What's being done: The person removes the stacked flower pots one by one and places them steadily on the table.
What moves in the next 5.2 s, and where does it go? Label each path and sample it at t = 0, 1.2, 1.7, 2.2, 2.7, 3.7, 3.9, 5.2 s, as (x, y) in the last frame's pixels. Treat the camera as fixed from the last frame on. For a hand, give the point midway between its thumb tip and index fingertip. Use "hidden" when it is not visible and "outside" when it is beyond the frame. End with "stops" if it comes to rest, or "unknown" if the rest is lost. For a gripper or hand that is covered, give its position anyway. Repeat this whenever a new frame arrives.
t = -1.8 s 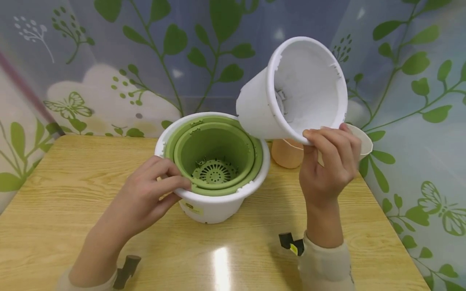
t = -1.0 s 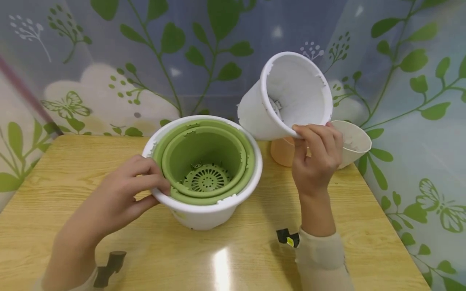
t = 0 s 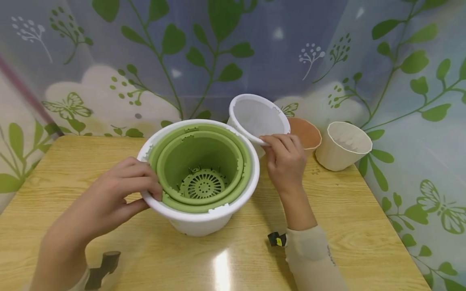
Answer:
small white flower pot: (258, 123) (251, 130) stops
large green flower pot: (199, 171) (198, 172) (198, 171) (198, 172) (198, 173) (198, 172) (198, 173) (188, 204)
right hand: (261, 139) (256, 147) (249, 149) (250, 146) (209, 199) stops

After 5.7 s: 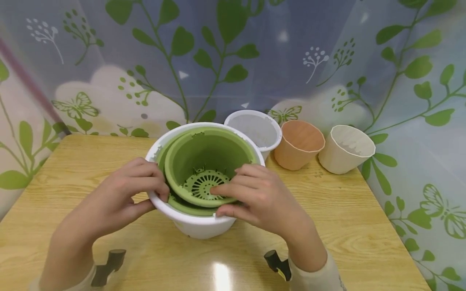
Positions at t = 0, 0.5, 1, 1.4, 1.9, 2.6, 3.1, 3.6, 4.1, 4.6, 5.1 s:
small green flower pot: (209, 167) (213, 167) (212, 166) (213, 166) (214, 163) (221, 157) (231, 152) (240, 142) (259, 121) (247, 90) (219, 76)
large green flower pot: (193, 205) (195, 207) (194, 208) (195, 208) (196, 208) (196, 208) (196, 207) (202, 200) (208, 183) (208, 177) (210, 186)
left hand: (169, 201) (171, 201) (172, 201) (171, 201) (173, 201) (173, 201) (173, 202) (172, 201) (172, 202) (171, 205) (167, 216)
right hand: (214, 201) (221, 195) (222, 193) (226, 191) (229, 186) (239, 180) (252, 178) (265, 173) (289, 163) (289, 123) (249, 92)

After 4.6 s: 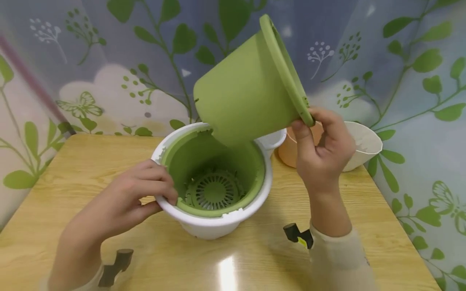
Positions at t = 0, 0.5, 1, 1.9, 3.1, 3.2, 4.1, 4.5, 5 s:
small green flower pot: (252, 86) (222, 72) (208, 90) (189, 118) (186, 125) stops
large green flower pot: (213, 175) (214, 184) (211, 189) (198, 202) (197, 202) (197, 203) (200, 199) (208, 195) (216, 193)
large white flower pot: (212, 184) (214, 190) (210, 194) (196, 206) (196, 205) (196, 206) (198, 204) (208, 200) (215, 199)
left hand: (175, 204) (171, 215) (165, 219) (146, 233) (145, 230) (145, 230) (153, 225) (162, 218) (169, 215)
right hand: (294, 120) (253, 89) (227, 102) (206, 128) (206, 143) (210, 140) (226, 216) (228, 228) (234, 237)

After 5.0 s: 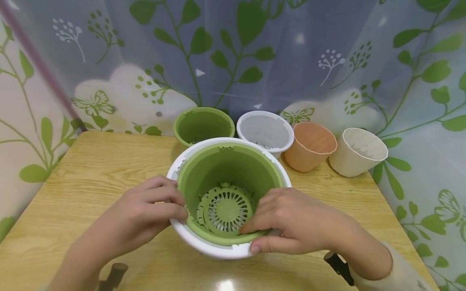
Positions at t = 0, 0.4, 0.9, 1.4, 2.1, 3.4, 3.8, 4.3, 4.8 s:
large white flower pot: (229, 200) (229, 200) (230, 201) (231, 202) (231, 203) (232, 209) stops
right hand: (246, 237) (247, 237) (250, 239) (251, 242) (252, 237) (257, 228) stops

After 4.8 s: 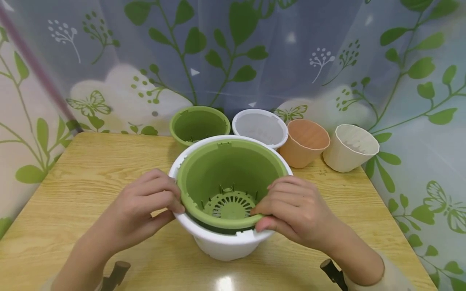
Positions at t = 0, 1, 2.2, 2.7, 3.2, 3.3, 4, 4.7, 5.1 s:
large green flower pot: (232, 185) (234, 187) (237, 188) (240, 184) (244, 179) (245, 176) (249, 163) (253, 150) (250, 138)
large white flower pot: (229, 202) (231, 203) (231, 207) (230, 212) (231, 214) (231, 214) (232, 212) stops
right hand: (253, 216) (251, 221) (259, 211) (267, 205) (274, 201) (277, 198) (282, 190) (289, 179) (294, 168)

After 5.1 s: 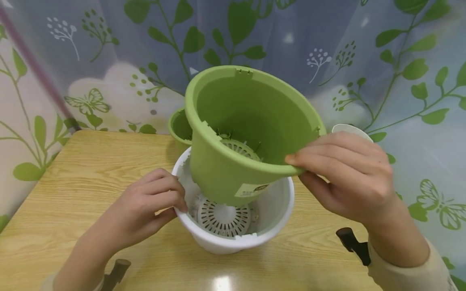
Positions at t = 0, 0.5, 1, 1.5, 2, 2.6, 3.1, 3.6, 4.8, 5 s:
large green flower pot: (249, 135) (239, 121) (220, 110) (193, 98) (165, 90) (132, 76) (115, 81) (113, 96) (116, 123) (117, 128)
large white flower pot: (232, 205) (232, 201) (232, 200) (232, 197) (231, 195) (230, 194) (229, 194) (225, 197) (216, 205) (215, 204)
right hand: (291, 164) (279, 148) (261, 128) (232, 111) (199, 98) (166, 78) (145, 82) (132, 91) (135, 108) (134, 113)

